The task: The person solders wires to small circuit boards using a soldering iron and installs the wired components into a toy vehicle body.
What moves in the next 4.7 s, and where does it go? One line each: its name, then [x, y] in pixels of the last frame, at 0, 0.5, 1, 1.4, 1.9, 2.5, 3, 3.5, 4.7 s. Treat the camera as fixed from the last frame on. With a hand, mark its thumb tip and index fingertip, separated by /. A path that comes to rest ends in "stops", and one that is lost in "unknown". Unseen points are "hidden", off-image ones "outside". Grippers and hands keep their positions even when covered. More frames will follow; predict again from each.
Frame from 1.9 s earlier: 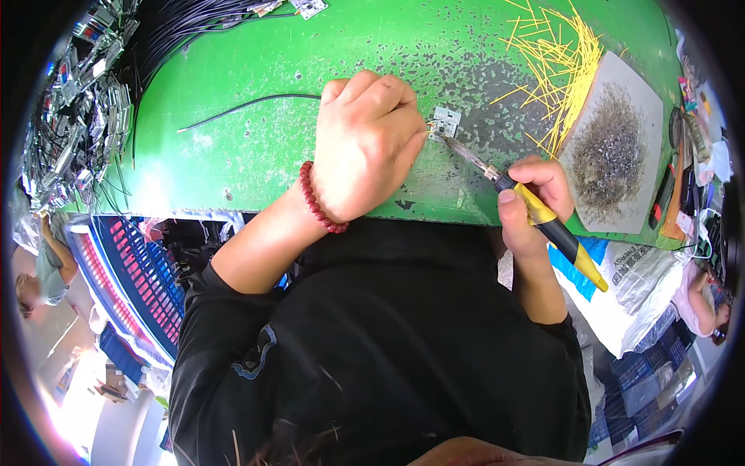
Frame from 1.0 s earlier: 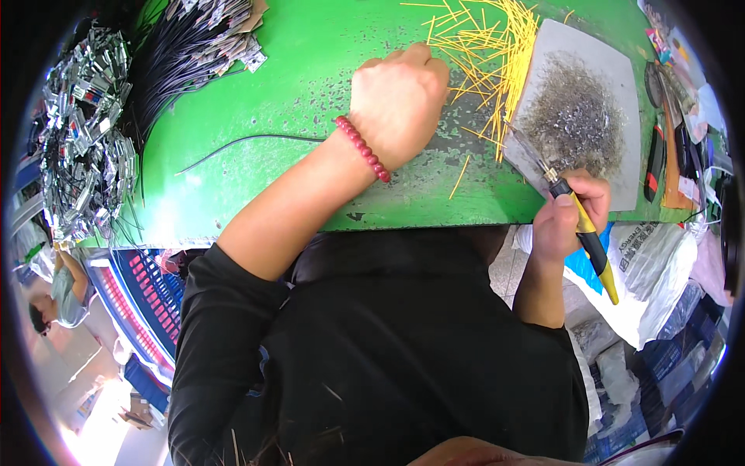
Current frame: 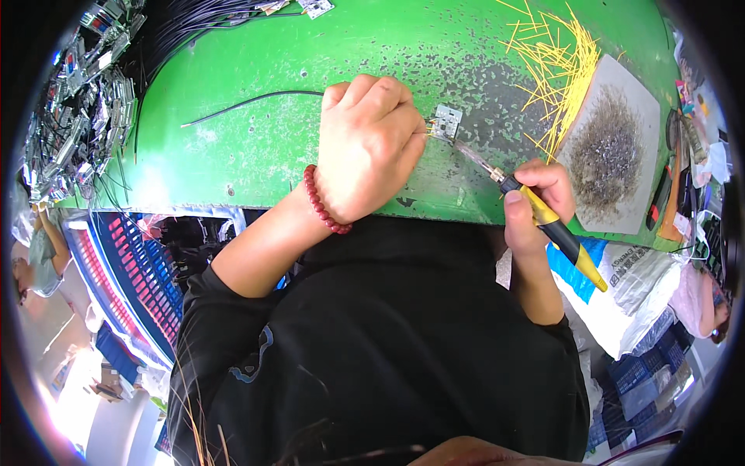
yellow and black soldering iron: [532, 207] [531, 205] [517, 164] [523, 159] [665, 256] [695, 167] [610, 132] [504, 143] [530, 162]
chrome toy part with black wires: hidden hidden hidden hidden [77, 194] hidden hidden [229, 85] [211, 77]
short yellow wire: [432, 134] [432, 130] [418, 133] [405, 137] [405, 137] [405, 137] [405, 137] [405, 137] hidden
left hand: [414, 132]/[413, 133] [416, 129]/[414, 129] [409, 127]/[402, 124] [70, 149]/[70, 143] [126, 242]/[89, 259] unknown
right hand: [505, 192]/[521, 178] [501, 189]/[521, 171] [488, 131]/[491, 100] [496, 126]/[501, 98] [650, 235]/[667, 182] unknown

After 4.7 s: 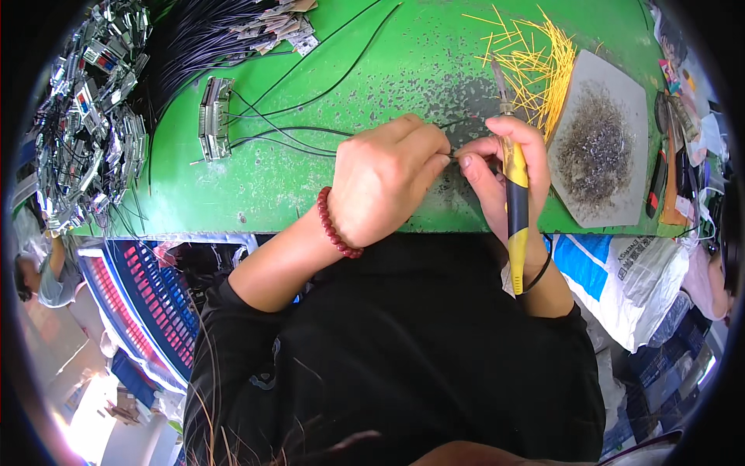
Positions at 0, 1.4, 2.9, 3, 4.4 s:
yellow and black soldering iron: [513, 169] [504, 178] [636, 222] [636, 217] [539, 206]
left hand: [439, 160]/[437, 153] [427, 168]/[427, 164] [418, 146]/[421, 141] [417, 144]/[419, 140] [426, 137]/[423, 136]
right hand: [461, 160]/[487, 123] [457, 165]/[480, 134] [630, 194]/[632, 187] [632, 189]/[635, 184] [512, 191]/[520, 174]

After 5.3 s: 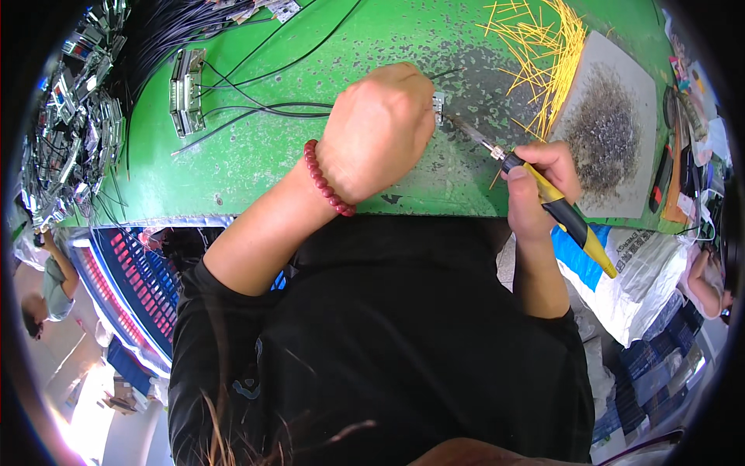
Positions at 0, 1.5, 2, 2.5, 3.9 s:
yellow and black soldering iron: [538, 189] [529, 203] [500, 212] [522, 210] [557, 156]
right hand: [509, 168]/[520, 154] [499, 179]/[516, 162] [474, 184]/[492, 171] [494, 180]/[509, 165] [516, 123]/[524, 96]

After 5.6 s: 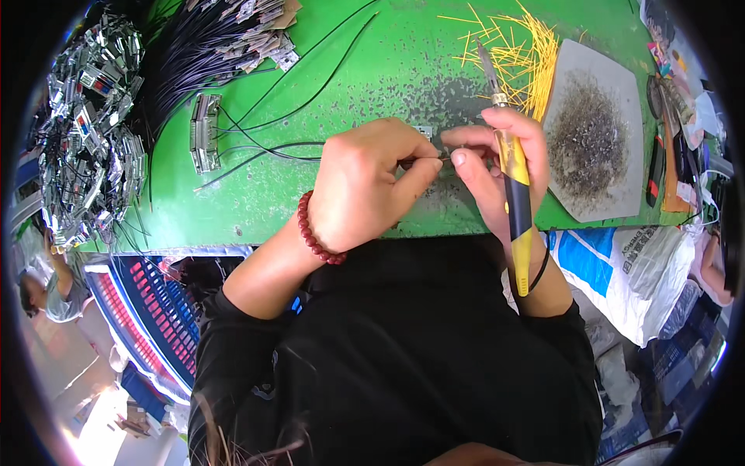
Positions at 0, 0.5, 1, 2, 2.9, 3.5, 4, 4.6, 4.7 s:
yellow and black soldering iron: [512, 165] [540, 175] [526, 189] [530, 189] [533, 189] [522, 186] [530, 186] [531, 186] [537, 184]
left hand: [430, 161]/[423, 163] [415, 139]/[410, 136] [414, 136]/[407, 138] [415, 133]/[407, 132] stops
right hand: [452, 154]/[479, 110] [536, 169]/[514, 121] [501, 179]/[511, 165] [501, 175]/[511, 164] [503, 175]/[514, 162] [490, 171]/[504, 160] [505, 174]/[513, 160] [504, 174]/[515, 158] [509, 170]/[521, 153]

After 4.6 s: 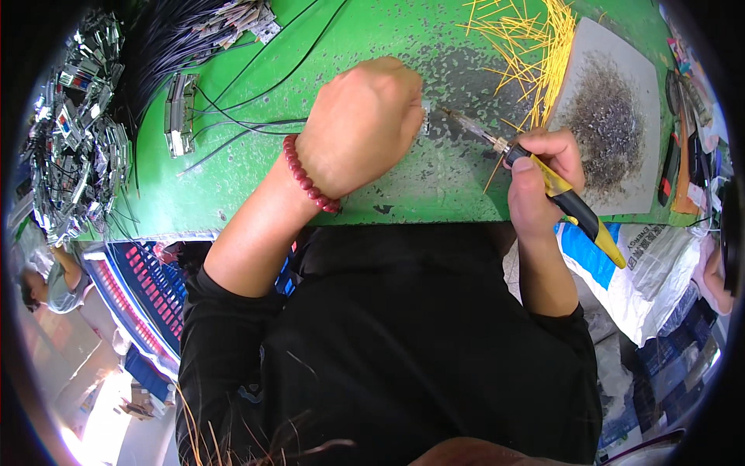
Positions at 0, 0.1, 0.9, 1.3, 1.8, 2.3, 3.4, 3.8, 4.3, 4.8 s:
yellow and black soldering iron: [541, 178] [548, 176] [541, 179] [536, 166] [478, 134] [484, 119] [520, 180] [503, 159] [455, 141] [476, 148]
small circuit board with black cable: [424, 118] [424, 118] [424, 118] [424, 118] [424, 118] [424, 118] [424, 118] [424, 118] [425, 139] [435, 129]
left hand: [412, 106]/[403, 104] [411, 106]/[401, 105] outside [361, 2]/outside [369, 117]/[357, 111] [404, 151]/[398, 142] [412, 155]/[407, 155] [416, 160]/[407, 156] [405, 151]/[397, 147] [422, 135]/[420, 129]
right hand: [512, 162]/[525, 145] [518, 159]/[532, 139] [514, 162]/[529, 141] [504, 145]/[521, 123] [419, 124]/[443, 69] [429, 97]/[440, 47] [455, 156]/[486, 117] [437, 144]/[457, 92] [443, 131]/[411, 116] [447, 143]/[440, 102]

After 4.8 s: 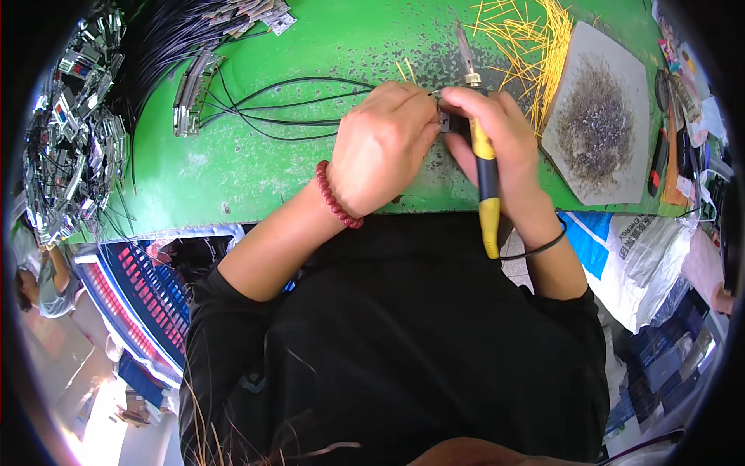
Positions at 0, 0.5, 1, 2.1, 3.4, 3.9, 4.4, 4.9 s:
yellow and black soldering iron: [481, 137] [583, 194] [638, 209] [614, 198] [543, 192] [543, 189] [536, 182] [539, 183]
left hand: [429, 125]/[428, 119] [424, 127]/[426, 117] [411, 127]/[414, 126] [424, 125]/[425, 121] [427, 125]/[428, 121] [424, 125]/[425, 118] [426, 122]/[426, 113] [426, 121]/[429, 113]
right hand: [452, 133]/[450, 94] [591, 194]/[569, 144] [636, 180]/[639, 182] [607, 173]/[607, 168] [520, 178]/[531, 164] [521, 175]/[530, 162] [513, 170]/[524, 158] [510, 167]/[525, 155]

